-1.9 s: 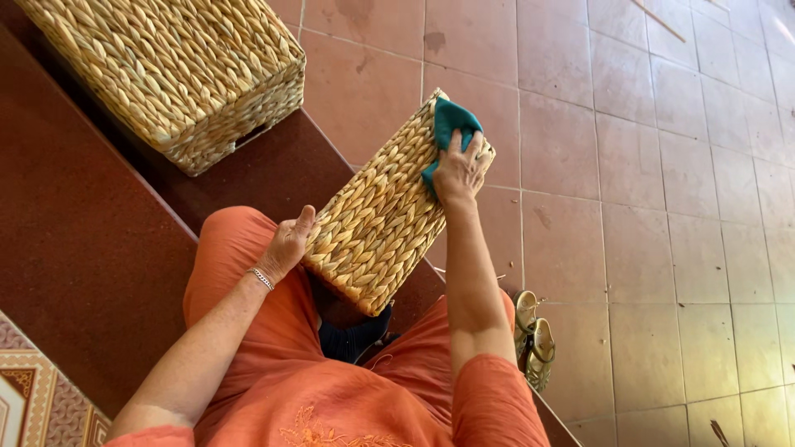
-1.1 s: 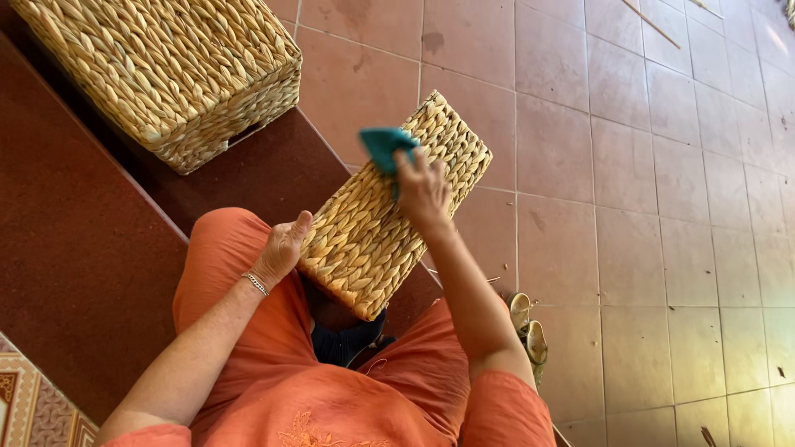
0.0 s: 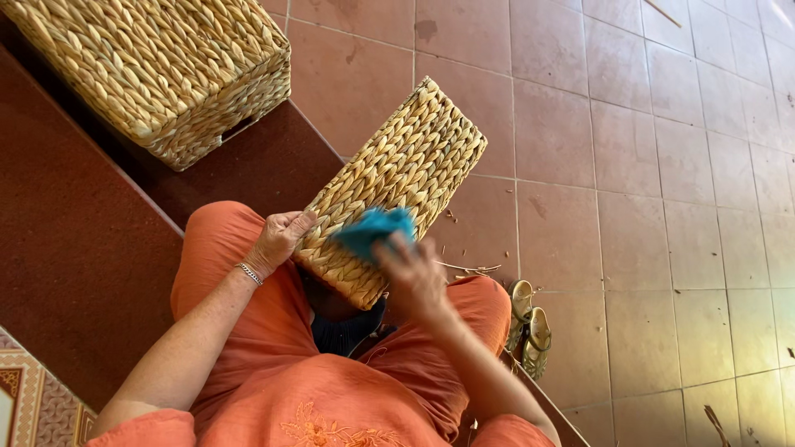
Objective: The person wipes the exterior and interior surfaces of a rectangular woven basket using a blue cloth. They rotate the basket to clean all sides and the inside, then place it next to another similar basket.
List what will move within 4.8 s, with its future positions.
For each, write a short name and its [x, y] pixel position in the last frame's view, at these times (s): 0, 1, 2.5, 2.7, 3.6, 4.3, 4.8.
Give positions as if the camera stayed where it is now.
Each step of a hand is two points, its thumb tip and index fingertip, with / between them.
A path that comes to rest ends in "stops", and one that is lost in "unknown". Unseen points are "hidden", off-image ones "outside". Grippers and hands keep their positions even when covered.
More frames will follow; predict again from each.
blue cloth: [375, 232] [410, 196] [449, 132] [391, 184] [451, 103] [335, 256] [447, 163]
left hand: [312, 215]/[321, 226] [307, 208]/[301, 235] [305, 203]/[308, 227] [299, 200]/[305, 225] [303, 206]/[302, 238] [295, 200]/[305, 228] [302, 202]/[295, 233]
right hand: [398, 261]/[375, 246] [418, 222]/[408, 202] [434, 156]/[444, 131] [388, 223]/[379, 194] [448, 137]/[448, 103] [363, 288]/[334, 267] [433, 193]/[441, 170]

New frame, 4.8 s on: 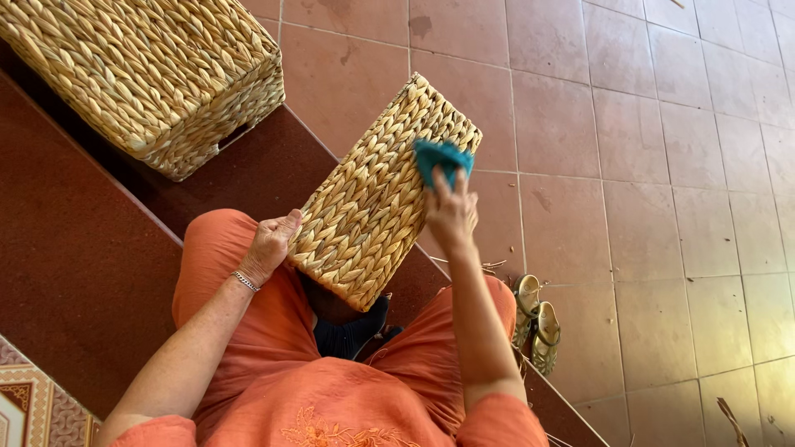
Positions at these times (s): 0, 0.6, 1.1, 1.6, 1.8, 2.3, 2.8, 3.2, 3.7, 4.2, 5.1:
blue cloth: [442, 161] [417, 184] [453, 138] [364, 261] [412, 187] [403, 202] [437, 161] [369, 207] [372, 134] [426, 156] [429, 213]
left hand: [300, 208]/[294, 238] [298, 211]/[307, 221] [298, 207]/[306, 222] [298, 210]/[308, 224] [299, 211]/[309, 221] [298, 208]/[302, 229] [300, 209]/[312, 219] [290, 205]/[312, 226] [298, 209]/[293, 239] [301, 220]/[315, 225] [360, 121]/[353, 129]
right hand: [429, 193]/[436, 169] [420, 210]/[419, 188] [436, 164]/[448, 140] [367, 289]/[358, 271] [415, 208]/[411, 191] [398, 234]/[395, 210] [440, 184]/[436, 163] [375, 239]/[360, 214] [386, 160]/[375, 137] [416, 179]/[426, 158] [430, 210]/[450, 195]

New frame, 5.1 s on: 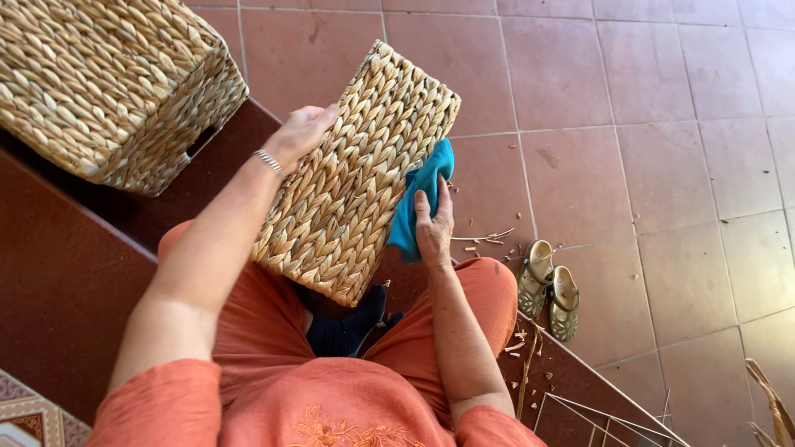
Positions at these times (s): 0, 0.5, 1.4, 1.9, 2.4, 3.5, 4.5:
rectangular woven basket: [356, 176] [392, 150] [367, 155] [370, 152] [365, 168] [361, 156] [369, 166]
blue cloth: [420, 196] [453, 194] [433, 267] [342, 192] [396, 46] [336, 194] [334, 218]
left hand: [334, 110]/[332, 119] [343, 102]/[343, 127] [307, 147]/[321, 149] [290, 181]/[316, 202] [290, 175]/[311, 206] [258, 176]/[313, 201] [269, 184]/[320, 193]
right hand: [419, 193]/[440, 175] [464, 189]/[459, 176] [440, 244]/[441, 230] [367, 228]/[334, 194] [380, 83]/[391, 50] [341, 233]/[321, 206] [336, 254]/[322, 223]

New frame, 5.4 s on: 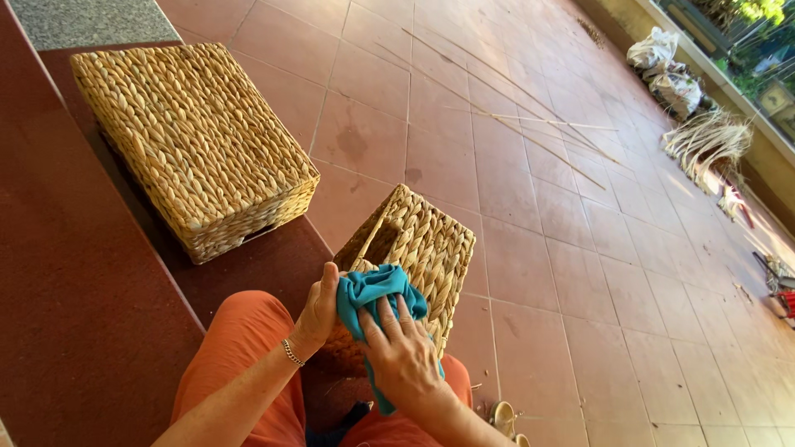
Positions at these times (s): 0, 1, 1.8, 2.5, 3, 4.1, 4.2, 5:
rectangular woven basket: [400, 271] [400, 281] [405, 260] [398, 270] [403, 266] [352, 262] [342, 265] [315, 273]
blue cloth: [379, 298] [375, 301] [377, 272] [439, 235] [446, 224] [348, 272] [332, 274] [342, 264]
left hand: [326, 266]/[353, 293] [333, 259]/[334, 291] [323, 244]/[342, 274] [348, 258]/[348, 280] [352, 262]/[362, 268] [224, 292]/[249, 281] [206, 306]/[231, 293] [191, 306]/[215, 299]
right hand: [367, 335]/[368, 303] [375, 345]/[371, 310] [371, 303]/[368, 277] [428, 257]/[435, 241] [450, 235]/[451, 223] [351, 311]/[360, 281] [339, 314]/[346, 285] [339, 302]/[348, 279]

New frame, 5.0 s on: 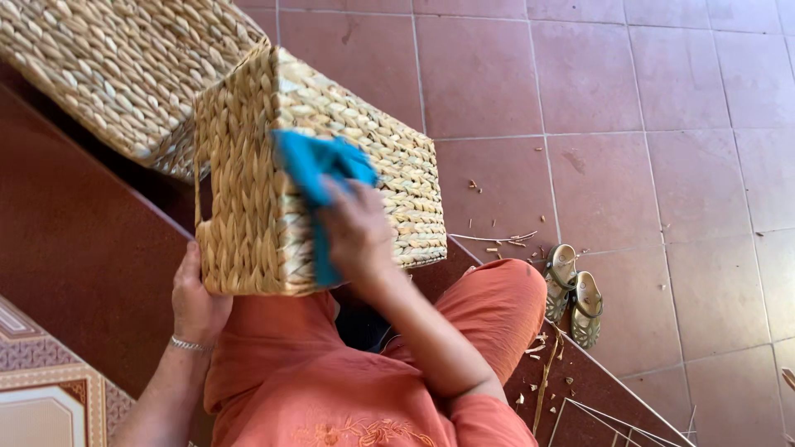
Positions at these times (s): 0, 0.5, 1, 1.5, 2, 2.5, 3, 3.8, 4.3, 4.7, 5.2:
rectangular woven basket: [313, 180] [312, 189] [333, 199] [332, 199] [339, 209] [322, 190] [327, 173] [333, 195] [324, 188] [326, 179] [317, 174]
blue cloth: [323, 171] [443, 185] [319, 156] [405, 176] [348, 195] [445, 200] [275, 205] [309, 145] [449, 184] [292, 179] [447, 186]
left hand: [188, 244]/[215, 231] [192, 250]/[218, 233] [218, 247]/[236, 243] [355, 143]/[323, 72] [320, 126]/[292, 79] [305, 126]/[266, 73] [267, 103]/[219, 60] [262, 109]/[261, 76] [301, 133]/[255, 69] [288, 112]/[247, 60] [284, 119]/[238, 66]
right hand: [332, 217]/[333, 189] [436, 191]/[445, 180] [337, 200]/[338, 166] [406, 198]/[412, 179] [357, 226]/[355, 201] [439, 208]/[449, 197] [291, 259]/[289, 223] [324, 183]/[321, 153] [446, 189]/[453, 187] [314, 233]/[316, 200] [438, 199]/[451, 187]

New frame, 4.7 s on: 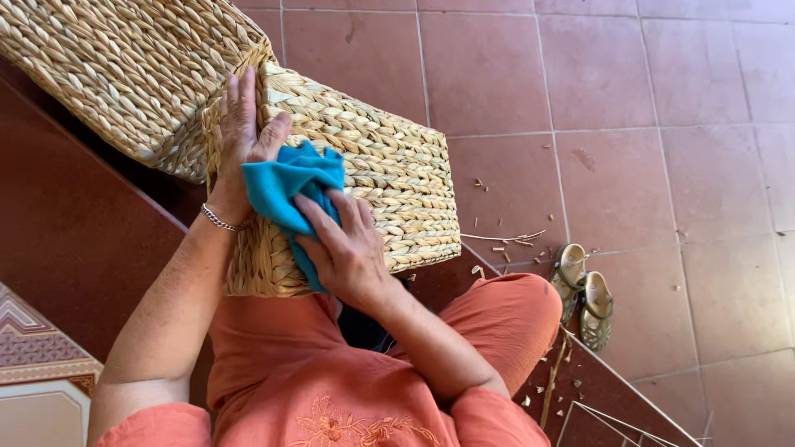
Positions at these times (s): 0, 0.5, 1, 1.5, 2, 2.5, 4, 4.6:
rectangular woven basket: [329, 184] [320, 179] [336, 184] [339, 182] [412, 192] [439, 203] [416, 194] [412, 201]
blue cloth: [293, 186] [456, 186] [324, 169] [474, 212] [513, 227] [515, 154] [485, 178] [505, 174]
left hand: [288, 118]/[247, 66] [285, 125]/[238, 73] [274, 121]/[233, 80] [305, 138]/[244, 87] [422, 163]/[411, 71] [413, 175]/[434, 83] [321, 199]/[307, 169] [321, 205]/[306, 178]
right hand: [316, 240]/[317, 207] [447, 199]/[461, 187] [341, 200]/[338, 167] [474, 200]/[480, 204] [528, 216]/[523, 217] [512, 178]/[528, 159] [451, 194]/[466, 177] [489, 196]/[502, 173]

